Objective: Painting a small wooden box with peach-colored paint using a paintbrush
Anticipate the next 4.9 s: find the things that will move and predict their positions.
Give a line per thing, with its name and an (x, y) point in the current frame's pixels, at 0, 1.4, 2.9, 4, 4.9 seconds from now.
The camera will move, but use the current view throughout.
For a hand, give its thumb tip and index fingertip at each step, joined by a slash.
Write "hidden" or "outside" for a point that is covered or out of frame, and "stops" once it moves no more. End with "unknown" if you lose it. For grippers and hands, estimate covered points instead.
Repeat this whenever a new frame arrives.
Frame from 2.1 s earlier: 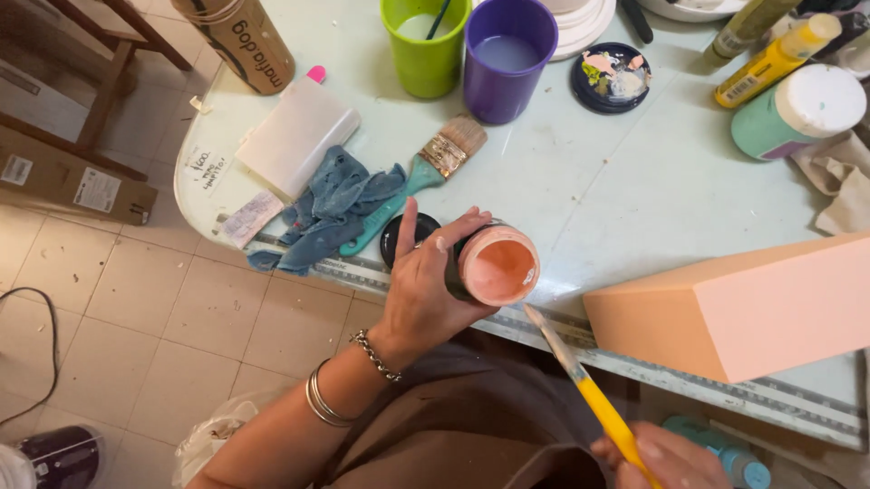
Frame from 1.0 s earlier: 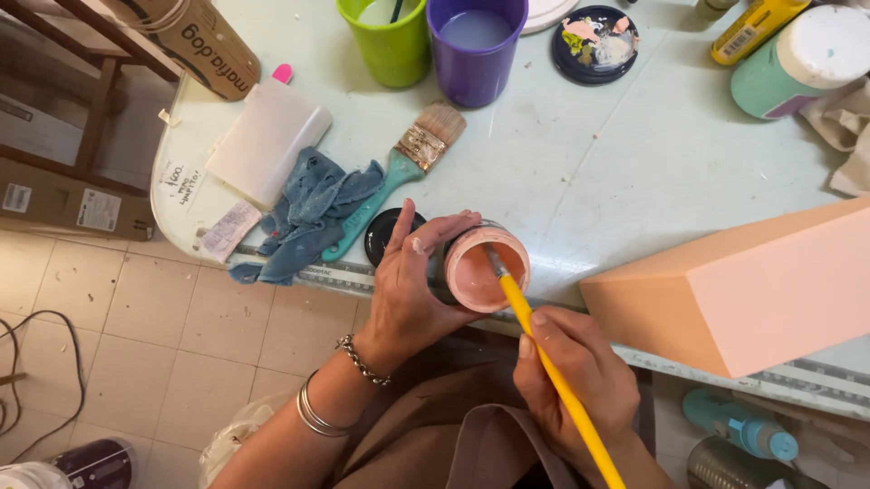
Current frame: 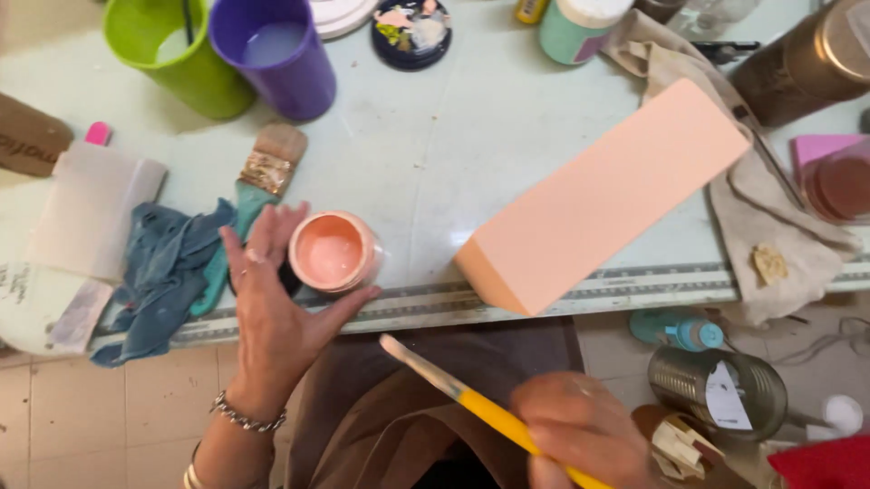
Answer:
yellow-handled paintbrush: (500, 420) (680, 342) (684, 354) (790, 339) (800, 293)
peach wooden box: (602, 198) (563, 198) (567, 208) (627, 162) (632, 162)
left hand: (378, 290)/(288, 216) (516, 322)/(429, 204) (529, 324)/(452, 221) (655, 233)/(607, 91) (679, 220)/(626, 79)
right hand: (551, 435)/(553, 434) (623, 311)/(624, 303) (638, 309)/(642, 302) (704, 290)/(712, 272) (704, 256)/(713, 251)

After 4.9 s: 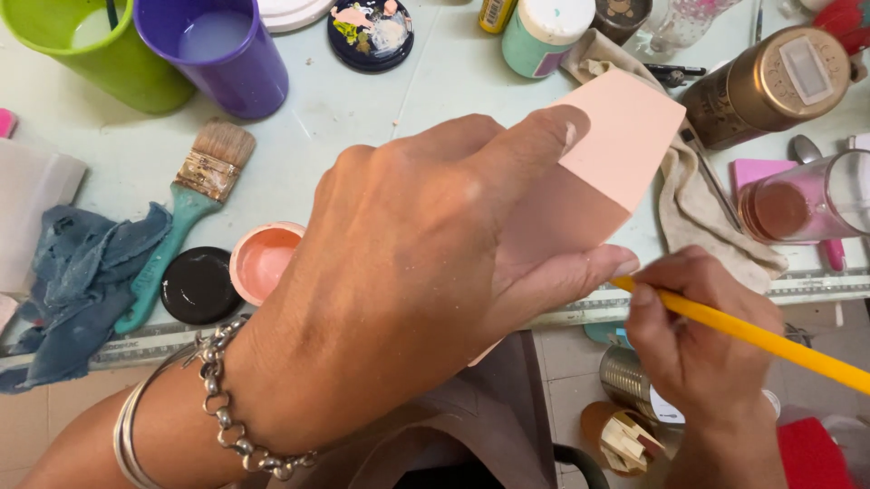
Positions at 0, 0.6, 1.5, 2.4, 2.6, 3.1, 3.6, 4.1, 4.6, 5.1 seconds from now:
yellow-handled paintbrush: (727, 325) (703, 343) (733, 332) (718, 381) (694, 393) (736, 338) (723, 380) (669, 398) (588, 387) (555, 395)
peach wooden box: (582, 183) (590, 201) (598, 214) (612, 211) (610, 211) (608, 210) (608, 210) (562, 224) (503, 223) (464, 241)
left hand: (616, 268)/(568, 121) (606, 306)/(569, 166) (598, 319)/(578, 187) (599, 318)/(579, 187) (603, 314)/(586, 186) (604, 323)/(582, 187) (605, 321)/(583, 188) (530, 339)/(515, 217) (424, 362)/(383, 251) (365, 403)/(302, 294)
right hand: (644, 285)/(652, 279) (662, 333)/(651, 339) (672, 290)/(663, 304) (639, 298)/(649, 296) (619, 322)/(626, 322) (697, 307)/(691, 323) (664, 324)/(671, 324) (622, 355)/(611, 366) (568, 363)/(555, 375) (546, 391)/(545, 376)

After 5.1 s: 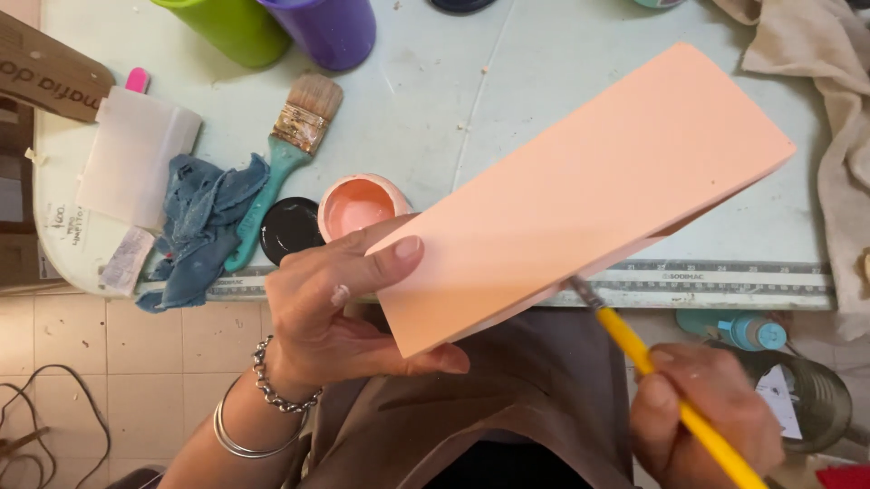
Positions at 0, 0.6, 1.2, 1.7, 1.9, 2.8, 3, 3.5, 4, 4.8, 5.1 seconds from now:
yellow-handled paintbrush: (666, 387) (679, 370) (681, 389) (623, 424) (657, 416) (713, 392) (710, 390) (765, 362) (696, 386) (653, 389) (636, 394)
peach wooden box: (582, 200) (574, 219) (578, 209) (576, 200) (572, 195) (597, 176) (598, 172) (591, 169) (584, 163) (583, 169) (586, 175)
left hand: (455, 366)/(399, 247) (446, 382)/(387, 272) (454, 371)/(389, 260) (465, 357)/(407, 249) (466, 351)/(407, 238) (507, 318)/(456, 201) (511, 310)/(460, 193) (511, 303)/(455, 188) (512, 301)/(457, 184) (515, 313)/(468, 198) (517, 316)/(472, 201)
right hand: (656, 381)/(653, 364) (610, 335)/(615, 330) (587, 340)/(592, 329) (622, 421)/(616, 408) (642, 414)/(633, 397) (663, 356)/(643, 355) (633, 339)/(621, 331) (736, 322)/(705, 336) (666, 344)/(663, 336) (611, 359)/(605, 339) (612, 352)/(611, 342)

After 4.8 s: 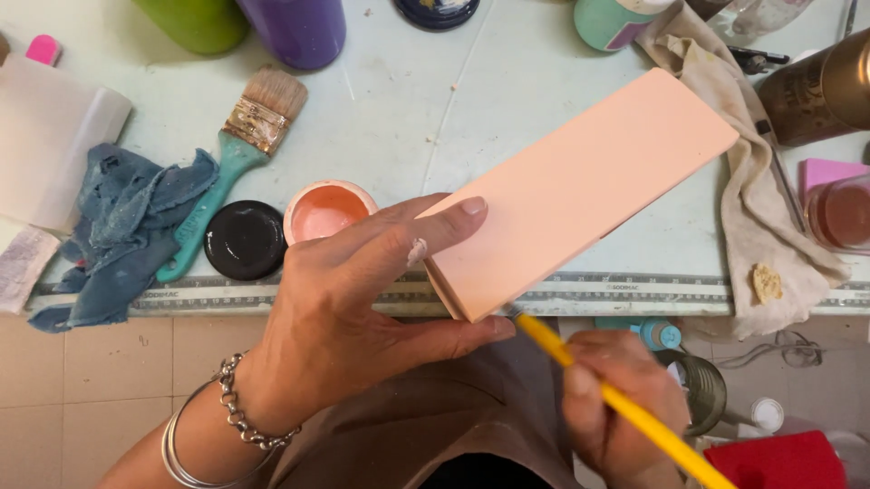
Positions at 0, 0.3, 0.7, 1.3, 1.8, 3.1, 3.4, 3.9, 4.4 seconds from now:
yellow-handled paintbrush: (612, 394) (593, 398) (619, 412) (745, 405) (852, 360) (740, 324) (716, 317) (811, 321) (814, 314)
peach wooden box: (574, 194) (576, 200) (577, 201) (527, 179) (621, 210) (561, 231) (544, 225) (563, 270) (559, 280)
left hand: (501, 328)/(467, 216) (504, 331)/(472, 219) (505, 335)/(468, 222) (455, 257)/(407, 165) (441, 238)/(413, 168) (493, 342)/(461, 257) (481, 356)/(445, 250) (472, 377)/(433, 265) (472, 386)/(437, 284)
right hand: (576, 368)/(567, 349) (572, 361)/(569, 351) (615, 389)/(603, 378) (801, 450)/(772, 439) (834, 450)/(826, 431) (661, 345)/(709, 323) (636, 325)/(686, 312) (699, 356)/(751, 345) (702, 366)/(747, 352)

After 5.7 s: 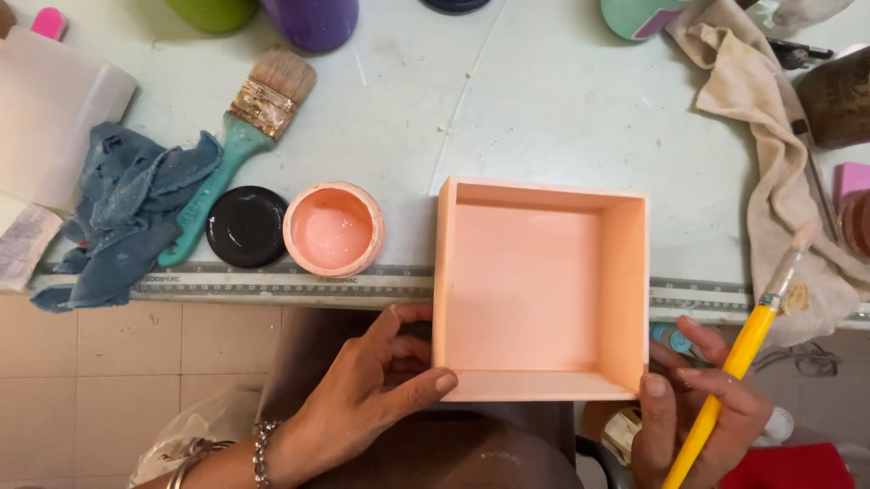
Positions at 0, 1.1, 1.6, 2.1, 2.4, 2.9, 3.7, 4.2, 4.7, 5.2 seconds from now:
yellow-handled paintbrush: (734, 367) (840, 383) (639, 372) (492, 365) (433, 383) (428, 377) (445, 369) (448, 378) (445, 381) (545, 452)
small jar of peach paint: (334, 230) (334, 230) (334, 230) (347, 268) (343, 289) (342, 286) (344, 283) (345, 283) (349, 282) (351, 253)
peach wooden box: (541, 289) (617, 186) (603, 227) stops
left hand: (450, 379)/(444, 328) (466, 288)/(445, 206) (383, 341)/(320, 331) (377, 279)/(295, 234) (357, 293)/(295, 258) (361, 293)/(298, 250) (360, 290)/(293, 253) (369, 297)/(291, 256) (368, 292)/(296, 249) (390, 298)/(296, 209)
right hand: (660, 375)/(695, 379) (812, 457)/(822, 377) unknown

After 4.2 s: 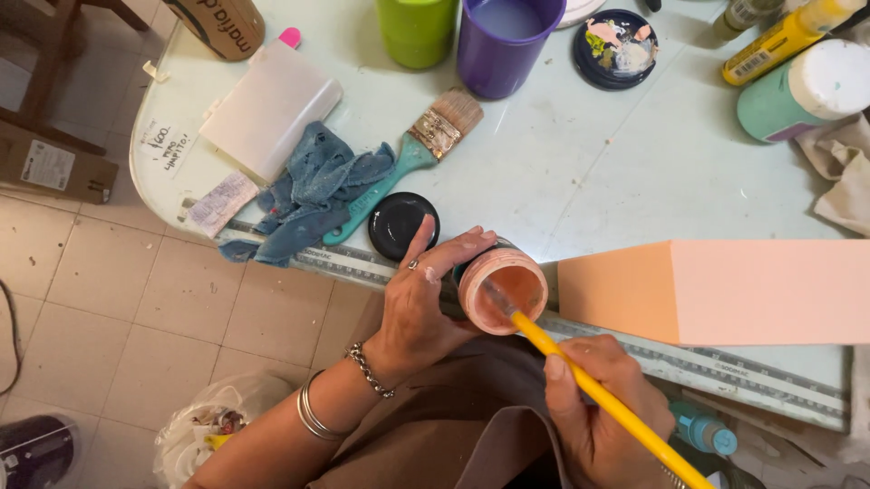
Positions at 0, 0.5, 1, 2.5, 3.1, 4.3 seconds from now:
yellow-handled paintbrush: (593, 387) (596, 388) (664, 480) (574, 363) (541, 337) (545, 341)
small jar of peach paint: (500, 287) (501, 286) (495, 263) (495, 263) (489, 277) (490, 277)
left hand: (514, 303)/(470, 252) (512, 299)/(473, 248) (516, 310)/(475, 216) (454, 307)/(455, 221) (499, 307)/(462, 219) (499, 309)/(454, 224)
right hand: (564, 366)/(574, 356) (569, 365)/(576, 355) outside (598, 416)/(601, 395) (539, 326)/(543, 320) (541, 341)/(537, 332)

